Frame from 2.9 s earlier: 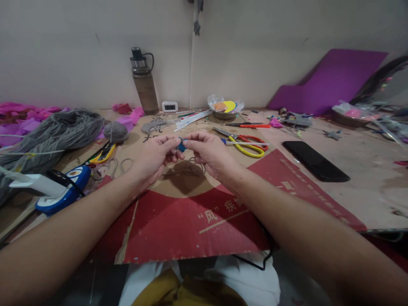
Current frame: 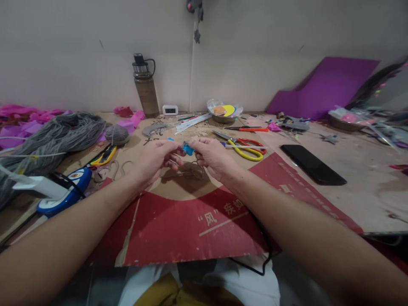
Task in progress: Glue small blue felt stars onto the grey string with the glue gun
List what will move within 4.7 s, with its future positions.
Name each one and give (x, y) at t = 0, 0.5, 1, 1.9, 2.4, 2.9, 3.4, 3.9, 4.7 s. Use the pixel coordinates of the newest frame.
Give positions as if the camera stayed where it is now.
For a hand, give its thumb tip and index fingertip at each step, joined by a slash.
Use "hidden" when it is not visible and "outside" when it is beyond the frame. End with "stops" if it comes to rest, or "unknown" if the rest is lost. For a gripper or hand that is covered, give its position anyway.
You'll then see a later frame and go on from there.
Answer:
small blue felt star: (188, 150) (188, 153) (188, 151) (183, 151) (183, 146) (179, 147) (162, 132) (156, 126) (162, 132)
grey string: (191, 171) (190, 172) (189, 174) (191, 172) (190, 172) (189, 172) (185, 169) (179, 170) (181, 166)
blue hot glue gun: (223, 146) (223, 146) (223, 146) (223, 146) (223, 146) (223, 146) (223, 146) (207, 146) (199, 120)
left hand: (183, 144)/(184, 151) (187, 149)/(184, 152) (186, 148)/(185, 152) (184, 144)/(181, 147) (184, 142)/(181, 146) (180, 141)/(177, 145) (160, 129)/(159, 132) (153, 123)/(151, 126) (161, 128)/(159, 132)
right hand: (185, 142)/(194, 149) (185, 146)/(190, 151) (186, 144)/(194, 148) (186, 146)/(187, 148) (187, 143)/(188, 149) (185, 145)/(188, 150) (205, 137)/(213, 147) (212, 153)/(216, 154) (196, 138)/(198, 127)

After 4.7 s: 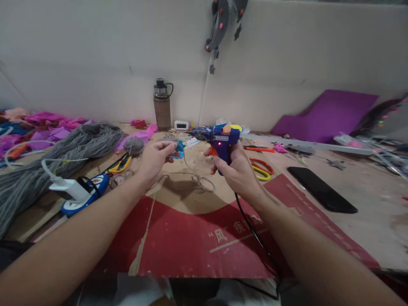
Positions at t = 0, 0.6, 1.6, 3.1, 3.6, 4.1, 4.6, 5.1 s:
small blue felt star: (180, 146) (179, 141) (178, 143) (180, 143) (188, 151) (190, 150) (193, 152) (194, 157)
grey string: (194, 179) (195, 180) (195, 180) (195, 180) (196, 181) (198, 180) (200, 180) (202, 182)
blue hot glue gun: (219, 141) (213, 144) (213, 145) (221, 141) (221, 163) (213, 157) stops
left hand: (179, 143)/(177, 146) (178, 139)/(176, 141) (179, 140)/(176, 142) (179, 141)/(176, 143) (187, 149)/(183, 151) (189, 150)/(186, 150) (194, 151)/(190, 151) (195, 153)/(192, 155)
right hand: (212, 155)/(214, 145) (209, 162)/(206, 155) (208, 162)/(206, 153) (213, 156)/(215, 150) (221, 153)/(231, 160) (192, 159)/(200, 150) (198, 153)/(198, 158) (200, 155)/(202, 161)

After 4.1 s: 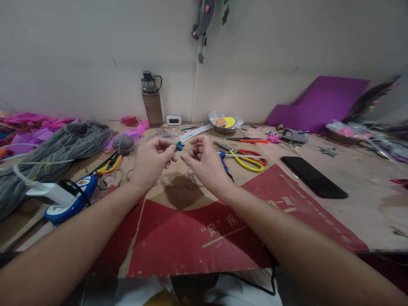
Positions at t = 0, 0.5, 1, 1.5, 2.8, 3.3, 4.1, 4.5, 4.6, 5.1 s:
small blue felt star: (179, 146) (181, 148) (183, 152) (183, 155) (188, 160) (186, 163) (191, 158) (193, 159) stops
left hand: (177, 145)/(174, 147) (182, 147)/(178, 147) (183, 149)/(181, 151) (185, 151)/(183, 155) (186, 157)/(190, 156) (187, 159)/(185, 161) (186, 155)/(185, 163) (174, 148)/(172, 156) (172, 148)/(172, 155) (176, 148)/(166, 159)
right hand: (181, 156)/(189, 146) (187, 149)/(187, 153) (189, 151)/(191, 156) (188, 152)/(189, 156) (189, 154)/(195, 158) (188, 159)/(191, 160) (194, 155)/(205, 157) (197, 153)/(207, 156) (199, 152)/(209, 155) (198, 150)/(203, 156)

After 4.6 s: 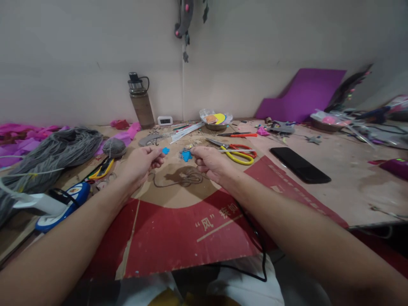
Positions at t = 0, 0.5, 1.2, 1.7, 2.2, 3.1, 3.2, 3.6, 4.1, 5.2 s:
small blue felt star: (186, 156) (186, 156) (183, 164) (179, 170) (181, 169) (184, 164) (185, 163) (186, 161) (185, 163) (179, 167)
left hand: (163, 149)/(164, 156) (167, 149)/(158, 160) (180, 161)/(179, 164) (179, 167)/(179, 168) (181, 167)/(179, 167) (157, 142)/(154, 156) (160, 144)/(157, 154) (167, 151)/(166, 154) (175, 156)/(177, 156) (178, 164)/(178, 168)
right hand: (190, 151)/(199, 153) (189, 149)/(194, 155) (186, 158)/(188, 162) (180, 166)/(182, 167) (182, 164)/(184, 166) (188, 158)/(189, 163) (189, 158)/(189, 162) (191, 157)/(191, 160) (188, 158)/(189, 162) (183, 159)/(185, 163)

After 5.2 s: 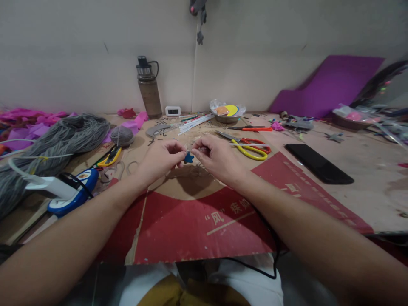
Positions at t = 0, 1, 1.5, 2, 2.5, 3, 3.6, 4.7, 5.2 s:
small blue felt star: (189, 157) (190, 156) (190, 158) (187, 154) (185, 150) (187, 153) (184, 149) (186, 151) (184, 148)
left hand: (187, 155)/(187, 158) (190, 154)/(189, 157) (190, 157)/(190, 157) (190, 152)/(188, 153) (189, 152)/(184, 151) (190, 151)/(188, 153) (187, 147)/(182, 150) (186, 149)/(184, 150) (185, 145)/(181, 145)
right hand: (193, 149)/(195, 154) (195, 148)/(194, 149) (196, 149)/(198, 151) (191, 153)/(189, 154) (187, 162)/(191, 173) (192, 151)/(190, 154) (189, 158)/(200, 167) (191, 150)/(189, 141) (190, 146)/(192, 152)

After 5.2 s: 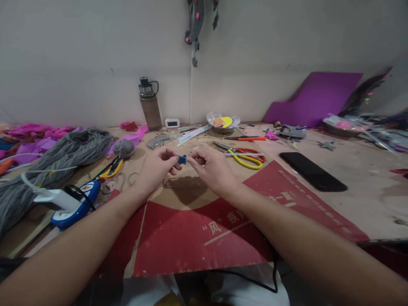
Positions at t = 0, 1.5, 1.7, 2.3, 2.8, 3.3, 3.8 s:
small blue felt star: (182, 160) (167, 139) (166, 139) (168, 141) stops
blue hot glue gun: hidden (211, 155) (211, 151) (205, 145) (199, 139) stops
left hand: (183, 157)/(179, 157) (164, 142)/(161, 143) (161, 142)/(160, 144) (166, 144)/(162, 144) stops
right hand: (188, 158)/(190, 164) (215, 164)/(219, 166) (215, 159)/(218, 162) unknown

